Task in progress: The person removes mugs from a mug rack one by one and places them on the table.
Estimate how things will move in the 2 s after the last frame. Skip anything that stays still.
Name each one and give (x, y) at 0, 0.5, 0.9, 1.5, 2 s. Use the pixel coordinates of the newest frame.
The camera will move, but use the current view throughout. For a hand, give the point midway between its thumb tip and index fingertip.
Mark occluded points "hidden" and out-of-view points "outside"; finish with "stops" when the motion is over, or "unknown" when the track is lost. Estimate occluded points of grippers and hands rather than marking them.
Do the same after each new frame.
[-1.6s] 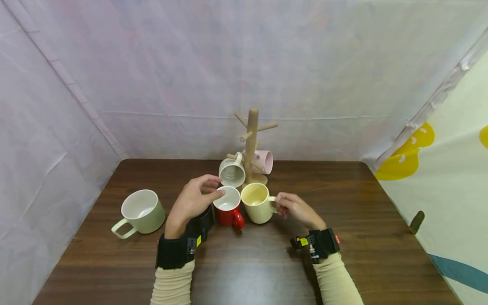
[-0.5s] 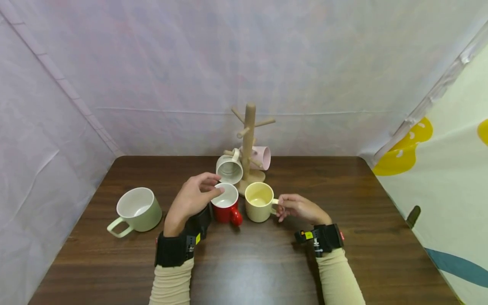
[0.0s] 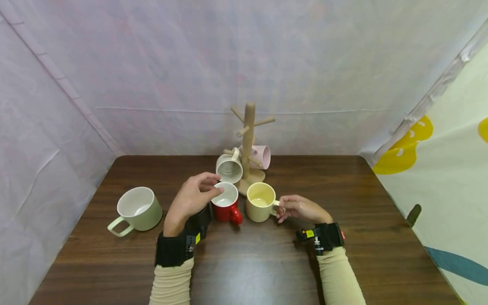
left hand: (220, 183) (220, 184) (222, 184) (221, 169) unknown
right hand: (278, 208) (278, 208) (277, 206) (285, 198) unknown

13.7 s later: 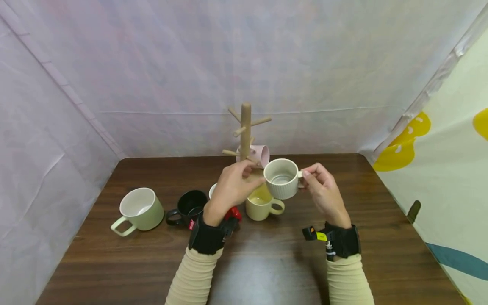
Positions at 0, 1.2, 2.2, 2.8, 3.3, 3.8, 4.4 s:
white ribbed mug: (282, 179) (299, 181) (302, 186) (301, 192) (297, 195) (297, 197) (298, 199)
left hand: (260, 172) (237, 179) (235, 182) stops
right hand: (301, 173) (319, 175) (320, 180) (317, 184) (313, 188) (313, 192) (313, 194)

